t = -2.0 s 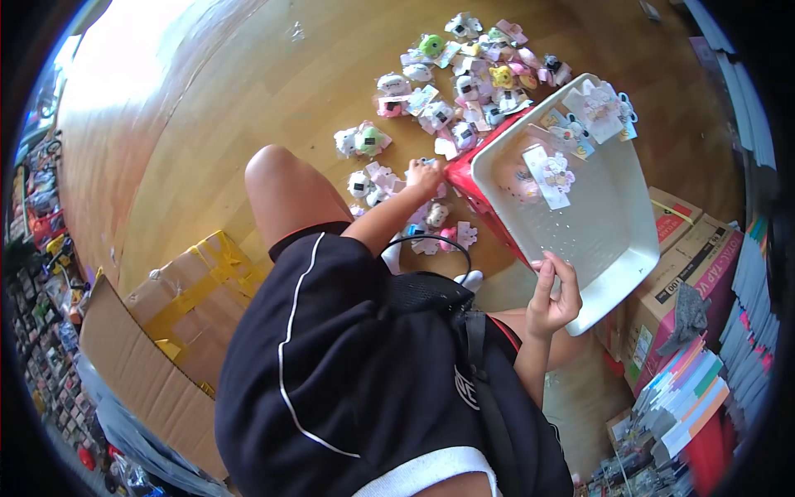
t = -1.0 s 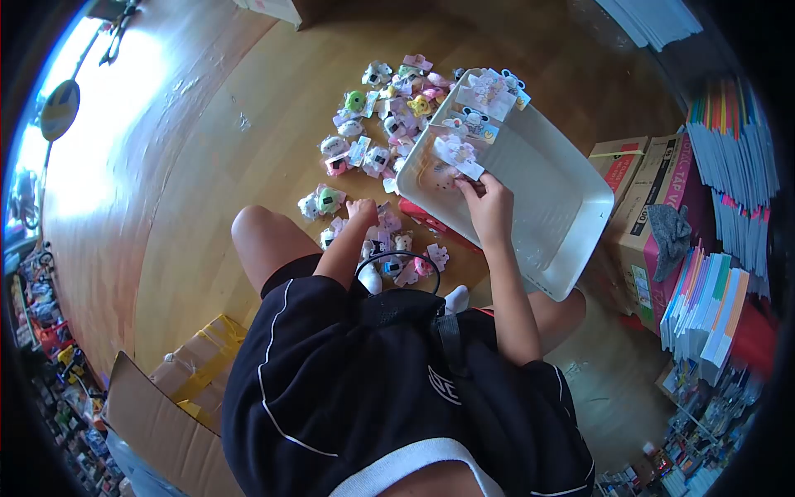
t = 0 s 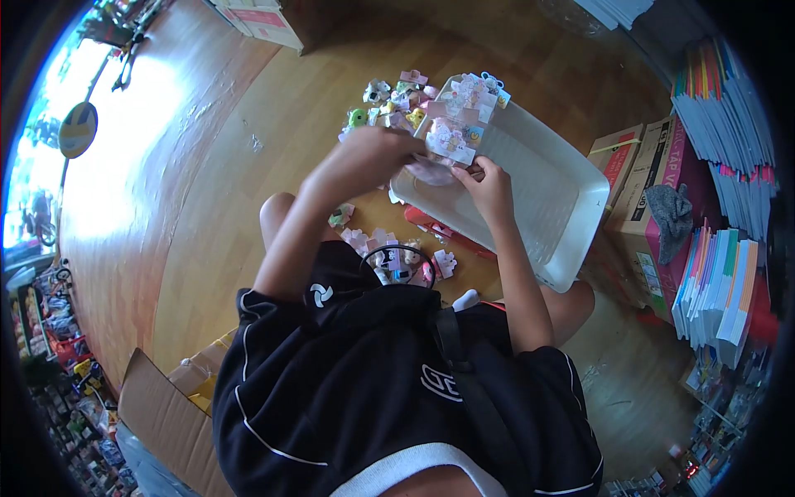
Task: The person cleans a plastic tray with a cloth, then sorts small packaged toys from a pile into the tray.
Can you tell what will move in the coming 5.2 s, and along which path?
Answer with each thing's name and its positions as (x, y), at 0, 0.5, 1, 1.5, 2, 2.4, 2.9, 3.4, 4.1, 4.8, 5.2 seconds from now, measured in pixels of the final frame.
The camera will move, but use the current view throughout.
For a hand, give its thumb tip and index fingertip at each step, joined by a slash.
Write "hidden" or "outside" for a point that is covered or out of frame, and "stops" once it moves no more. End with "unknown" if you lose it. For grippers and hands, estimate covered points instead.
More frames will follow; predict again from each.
pink toy packet with blue card: (430, 168) (444, 183) (447, 186) (451, 192) (447, 186) (449, 179) (452, 178) (449, 175) (456, 190) (433, 184) (436, 182)
pale pink toy packet with blue card: (470, 132) (470, 132) (470, 132) (470, 132) (470, 132) (465, 125) (459, 117) (455, 119) (457, 129) stops
left hand: (409, 161)/(417, 152) (437, 172)/(444, 132) (435, 191)/(451, 166) (433, 195)/(447, 176) (436, 183)/(449, 169) (438, 173)/(448, 157) (438, 169)/(443, 153) (424, 169)/(448, 137) (439, 187)/(443, 180) (410, 178)/(404, 175) (410, 178)/(403, 178)
right hand: (457, 170)/(466, 168) (479, 146)/(479, 146) (460, 145)/(465, 138) (448, 165)/(456, 142) (461, 162)/(464, 139) (470, 159)/(469, 130) (483, 108)/(487, 100) (478, 104)/(488, 106) (494, 135)/(500, 133) (495, 141)/(500, 141) (460, 183)/(467, 171)

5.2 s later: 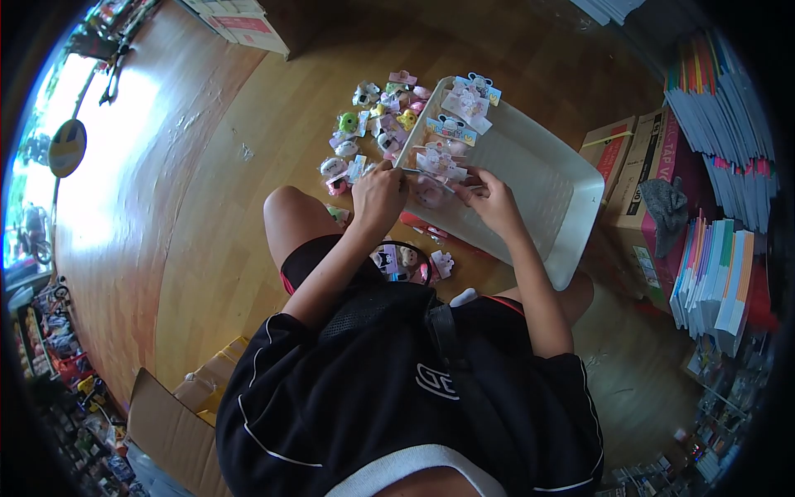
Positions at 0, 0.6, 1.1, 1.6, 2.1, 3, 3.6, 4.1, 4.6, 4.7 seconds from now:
white toy packet with blue card: hidden hidden hidden hidden hidden (335, 224) (426, 112) (519, 123) (508, 114) (509, 114)
left hand: (405, 185)/(399, 184) (405, 192)/(396, 175) (404, 191)/(407, 182) (354, 216)/(352, 207) (390, 257)/(391, 253) (332, 212)/(335, 213) (368, 142)/(374, 118) (353, 226)/(349, 226) (369, 178)/(367, 185) (363, 176)/(360, 181)
right hand: (456, 188)/(462, 174) (443, 203)/(457, 175) (431, 202)/(450, 168) (505, 258)/(503, 244) (435, 241)/(435, 244) (379, 254)/(363, 243) (443, 151)/(449, 136) (522, 142)/(526, 137) (507, 133)/(512, 136) (508, 136)/(513, 137)

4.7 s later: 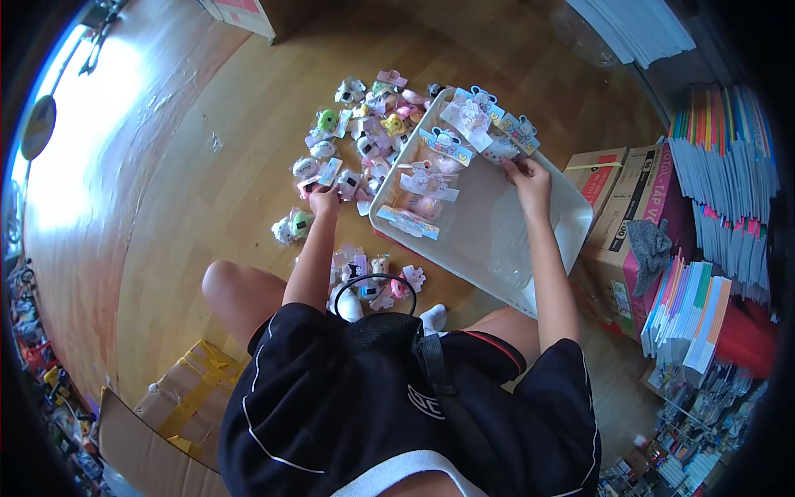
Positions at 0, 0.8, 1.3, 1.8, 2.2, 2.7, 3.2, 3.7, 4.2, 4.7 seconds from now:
white kitty packet with pink card: hidden (582, 159) (605, 226) (517, 168) (503, 163) (514, 168) (502, 159) stops
white plush packet with blue card: (323, 180) (514, 104) (518, 118) (441, 25) (336, 70) (348, 80) (330, 86) (420, 151) (508, 195) (484, 177)
left hand: (338, 182)/(334, 187) (548, 115)/(573, 136) (551, 142)/(561, 146) (434, 41)/(451, 33) (347, 74)/(369, 71) (356, 91)/(367, 83) (339, 99)/(356, 89) (439, 158)/(454, 180) (413, 199)/(426, 223) (316, 181)/(328, 190)
right hand: (505, 162)/(508, 163) (602, 196)/(580, 116) (588, 234)/(619, 186) (524, 175)/(529, 170) (510, 185)/(515, 178) (516, 179)/(515, 175) (505, 165)/(512, 169) (545, 194)/(539, 180) (520, 204)/(519, 202) (495, 188)/(503, 191)

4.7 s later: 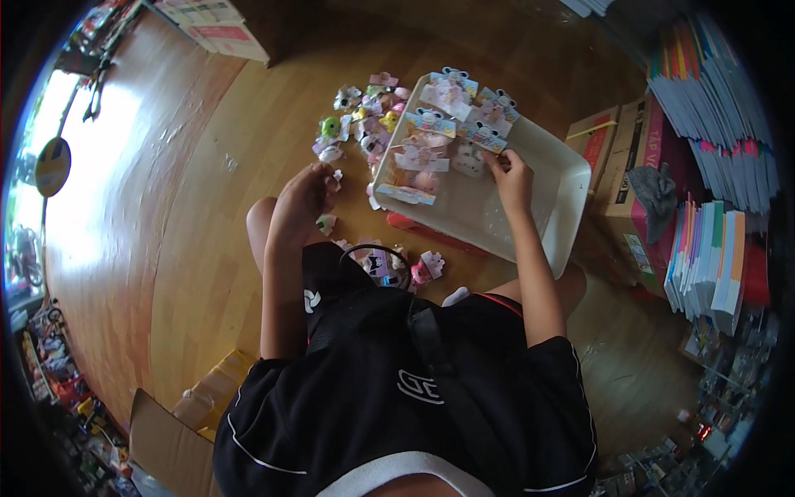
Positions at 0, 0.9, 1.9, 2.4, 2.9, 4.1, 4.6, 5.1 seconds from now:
white round toy packet with pink card: (317, 174) (317, 174) (466, 209) (467, 172) (469, 162) (471, 167) (471, 170) (488, 169)
left hand: (318, 166)/(329, 173) (324, 185)/(325, 181) (433, 186)/(445, 194) (377, 132)/(399, 125) (337, 149)/(351, 143) (345, 166)/(348, 166) (365, 203)/(360, 203) (338, 158)/(333, 152)
right hand: (485, 155)/(495, 158) (553, 209)/(547, 207) (493, 212)/(480, 194) (474, 177)/(481, 175) (474, 168)/(483, 171) (482, 170)/(492, 169) (482, 168)/(488, 168) (510, 173)/(511, 172)

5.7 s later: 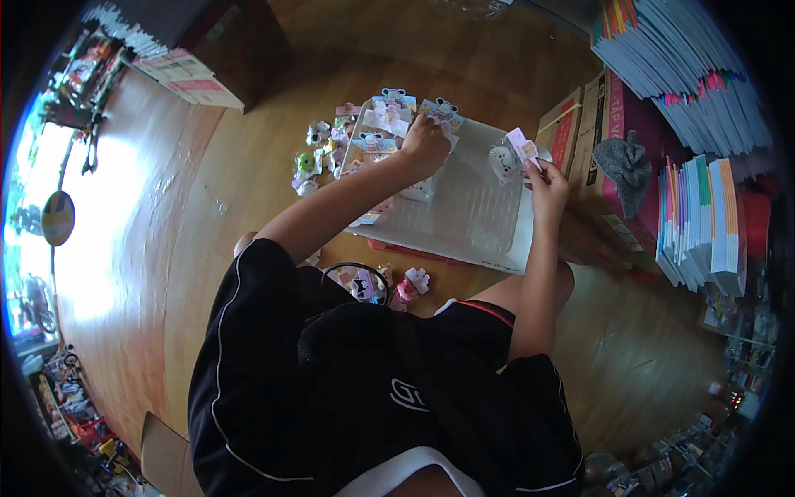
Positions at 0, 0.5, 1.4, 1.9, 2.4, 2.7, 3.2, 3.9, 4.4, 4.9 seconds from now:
white toy packet with blue card: (441, 114) (444, 110) (446, 139) (444, 145) (441, 131) (438, 147) (433, 139) stops
white round toy packet with pink card: (512, 157) (514, 161) (504, 147) (451, 126) (450, 122) (437, 122) stops
white and green toy packet with pink card: hidden hidden hidden hidden hidden hidden (317, 279) (323, 289) (242, 210) (337, 211)
left hand: (433, 152)/(434, 146) (438, 146)/(452, 125) (441, 143)/(449, 130) (441, 151)/(453, 138) (426, 146)/(453, 140) (428, 149)/(456, 136) (276, 152)/(269, 147) (334, 291)/(333, 272) (269, 225)/(266, 223) (361, 259)/(350, 258)
right hand: (529, 162)/(529, 161) (534, 165)/(533, 164) (522, 149)/(525, 149) (458, 127)/(455, 126) (460, 115)/(456, 114) (461, 166)/(461, 169) (498, 181)/(493, 182) (506, 184)/(500, 184) (459, 176)/(441, 190) (408, 173)/(388, 181)

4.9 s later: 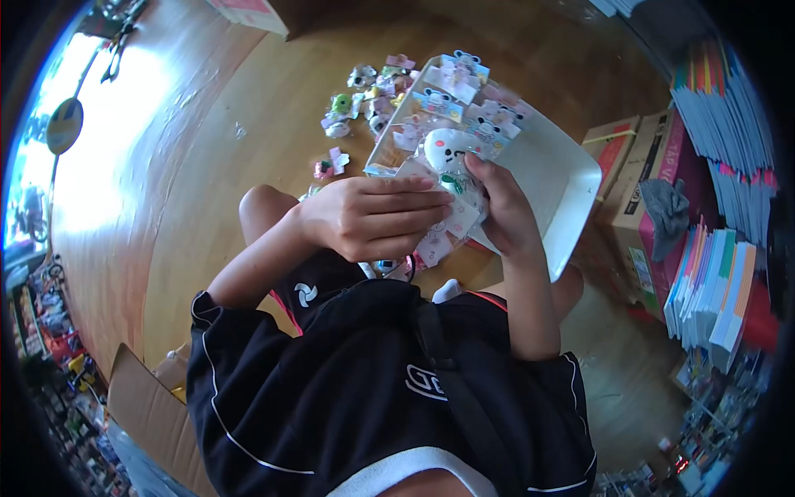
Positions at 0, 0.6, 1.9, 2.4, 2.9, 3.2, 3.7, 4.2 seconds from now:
white and green toy packet with pink card: (450, 180) (537, 165) (590, 226) (474, 174) (465, 171) (469, 163) (462, 171) (462, 171)
left hand: (413, 231)/(399, 226) (443, 101)/(446, 86) (484, 150)/(487, 150) (491, 119)/(502, 113) (434, 173)/(440, 163) (432, 260)/(432, 246) (380, 281)/(374, 270) (415, 211)/(423, 210)
right hand: (483, 149)/(455, 150) (528, 196)/(533, 170) (581, 245)/(582, 231) (470, 202)/(482, 182) (467, 197)/(484, 174) (470, 193)/(487, 175) (503, 201)/(532, 178) (548, 258)/(544, 258)

